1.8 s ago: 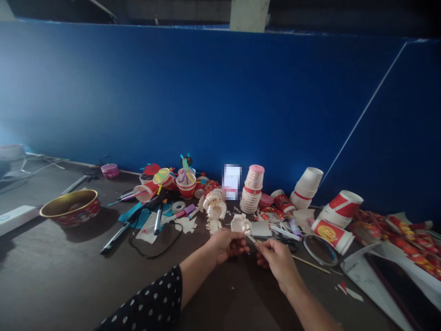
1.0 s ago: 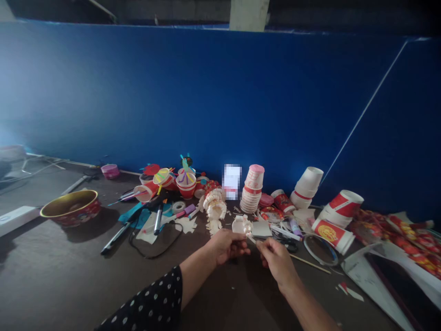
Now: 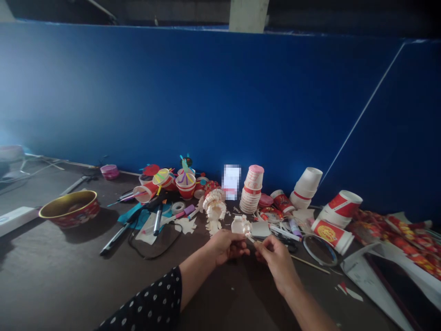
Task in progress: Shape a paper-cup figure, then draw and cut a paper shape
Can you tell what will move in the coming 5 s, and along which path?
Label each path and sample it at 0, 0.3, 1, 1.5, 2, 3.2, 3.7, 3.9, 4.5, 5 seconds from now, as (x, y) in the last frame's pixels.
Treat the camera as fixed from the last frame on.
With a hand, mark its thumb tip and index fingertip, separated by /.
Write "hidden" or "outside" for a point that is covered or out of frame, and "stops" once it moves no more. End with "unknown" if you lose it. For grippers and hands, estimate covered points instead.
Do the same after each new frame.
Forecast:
right hand: (255, 240)/(263, 250) (254, 243)/(253, 243) (254, 241)/(256, 251) (254, 240)/(255, 250) (253, 239)/(256, 250) (254, 239)/(260, 251) (254, 239)/(257, 246) stops

